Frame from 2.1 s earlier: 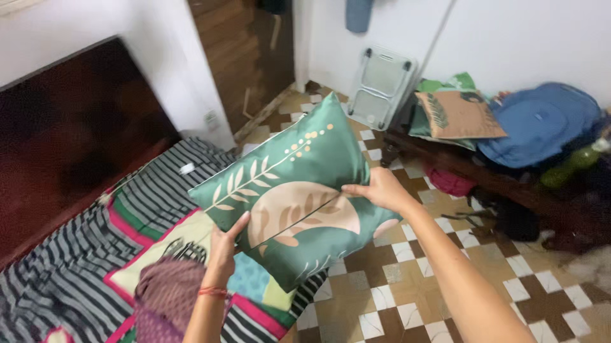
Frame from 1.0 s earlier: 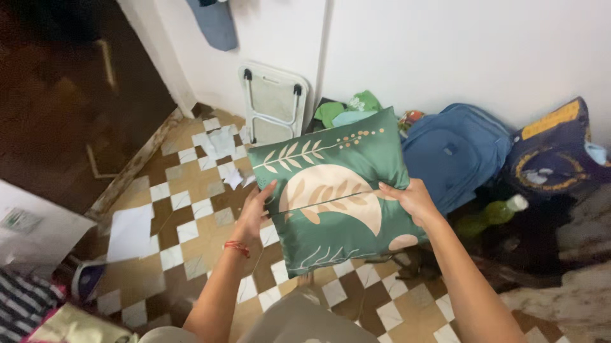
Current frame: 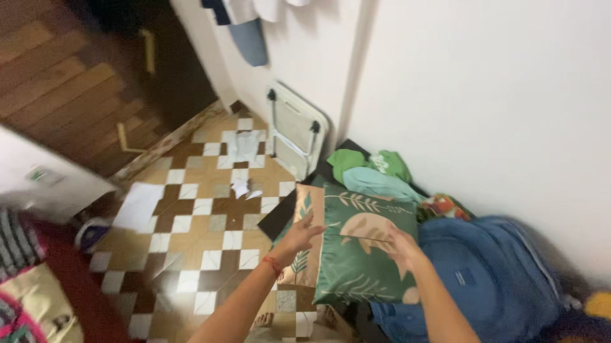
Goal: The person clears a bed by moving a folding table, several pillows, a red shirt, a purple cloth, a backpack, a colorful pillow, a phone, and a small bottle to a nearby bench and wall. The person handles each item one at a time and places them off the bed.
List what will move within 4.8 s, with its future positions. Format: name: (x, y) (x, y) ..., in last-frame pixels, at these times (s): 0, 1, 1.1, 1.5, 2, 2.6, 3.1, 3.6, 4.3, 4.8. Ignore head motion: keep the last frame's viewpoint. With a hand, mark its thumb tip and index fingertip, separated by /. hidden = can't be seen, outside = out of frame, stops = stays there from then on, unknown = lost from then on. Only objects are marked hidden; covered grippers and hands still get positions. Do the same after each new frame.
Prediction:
green pillow with leaf and moon print: (368, 245) (383, 266) (383, 266) (383, 266) hidden hidden hidden hidden hidden hidden
left hand: (322, 228)/(310, 216) (55, 338)/(99, 292) outside/(30, 327) outside outside outside unknown
right hand: (388, 224)/(385, 228) (297, 230)/(264, 215) (271, 242)/(239, 230) (141, 272)/(117, 264) outside outside outside outside outside outside

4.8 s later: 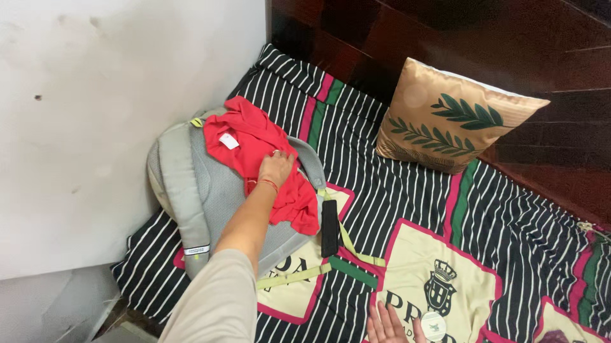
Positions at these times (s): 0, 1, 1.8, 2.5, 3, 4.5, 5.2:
red T-shirt: (260, 160) outside hidden hidden hidden hidden outside
left hand: (285, 165)/(286, 158) (417, 276)/(507, 204) unknown
right hand: (419, 318)/(386, 301) (452, 282)/(462, 243) unknown

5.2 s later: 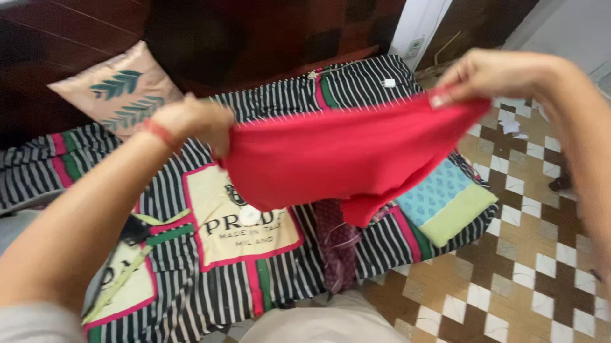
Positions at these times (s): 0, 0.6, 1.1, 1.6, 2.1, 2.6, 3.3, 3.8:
red T-shirt: (344, 152) (348, 156) (348, 160) (348, 149) (475, 139) outside outside outside
left hand: (217, 161)/(216, 145) (288, 207)/(290, 204) (337, 242)/(340, 234) (350, 208)/(347, 174) (441, 111)/(434, 96) outside outside outside
right hand: (436, 101)/(434, 103) (380, 208)/(378, 205) (371, 214)/(369, 209) (384, 159)/(377, 151) (512, 133)/(538, 112) outside outside outside

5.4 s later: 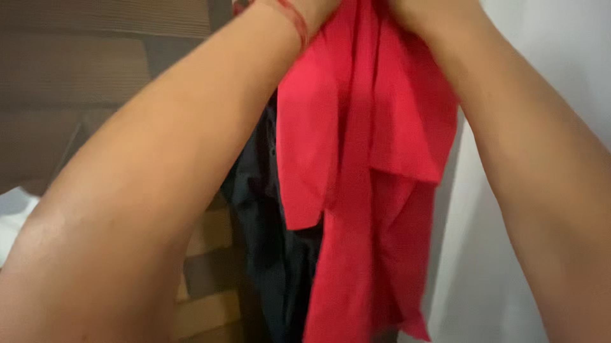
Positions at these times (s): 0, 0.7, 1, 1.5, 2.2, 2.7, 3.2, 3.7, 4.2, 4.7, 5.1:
red T-shirt: hidden (361, 69) (358, 114) (358, 114) hidden hidden hidden hidden hidden hidden hidden

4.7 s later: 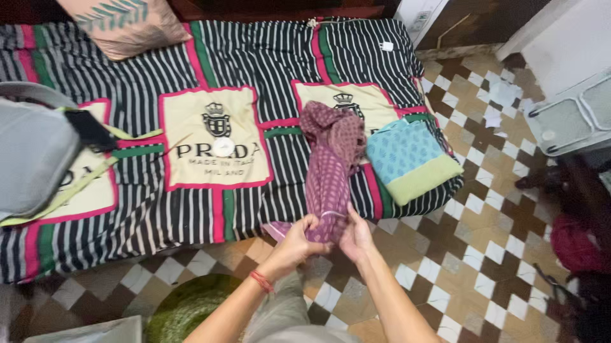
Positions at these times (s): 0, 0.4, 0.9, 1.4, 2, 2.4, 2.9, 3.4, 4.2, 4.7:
purple patterned cloth: (331, 162) (328, 184) (249, 241) (152, 213) (195, 143) (277, 106) (288, 121) (312, 109) (447, 101) (556, 75)
left hand: (328, 250)/(316, 232) (311, 285)/(307, 248) (128, 263)/(151, 241) (133, 230)/(114, 148) outside outside (307, 144)/(305, 132) (328, 74)/(339, 64) outside outside
right hand: (347, 206)/(335, 209) (303, 248)/(306, 234) (265, 222)/(258, 198) (190, 185)/(179, 172) (313, 220)/(316, 209) (372, 169)/(368, 164) (307, 167)/(304, 153) (340, 111)/(342, 79) (547, 136)/(547, 122) outside

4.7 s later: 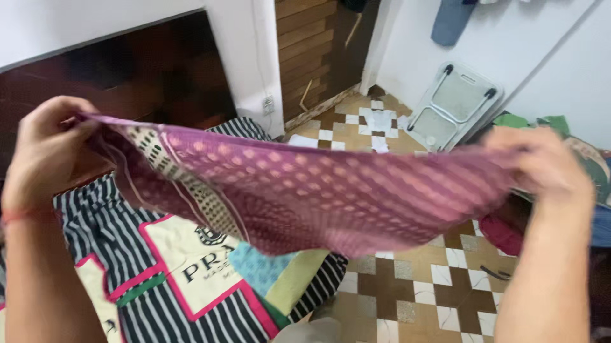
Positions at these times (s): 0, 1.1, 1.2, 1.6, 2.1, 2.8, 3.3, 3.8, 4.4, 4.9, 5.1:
purple patterned cloth: (305, 195) (418, 114) (435, 107) (459, 68) (446, 146) (552, 116) (552, 116) (552, 116) hidden hidden hidden
left hand: (99, 124)/(99, 113) (395, 61)/(414, 36) (395, 65)/(409, 50) (435, 0)/outside (426, 121)/(413, 99) (502, 127)/(502, 122) (476, 115)/(468, 115) (450, 141)/(414, 143) (407, 216)/(362, 208) outside outside
right hand: (475, 153)/(471, 142) (492, 93)/(487, 83) (503, 76)/(503, 68) (532, 52)/(521, 48) (499, 138)/(493, 114) (594, 141)/(589, 137) (518, 98)/(510, 102) (482, 106)/(456, 113) (430, 118)/(408, 128) (293, 176)/(276, 194) (233, 210)/(217, 232)

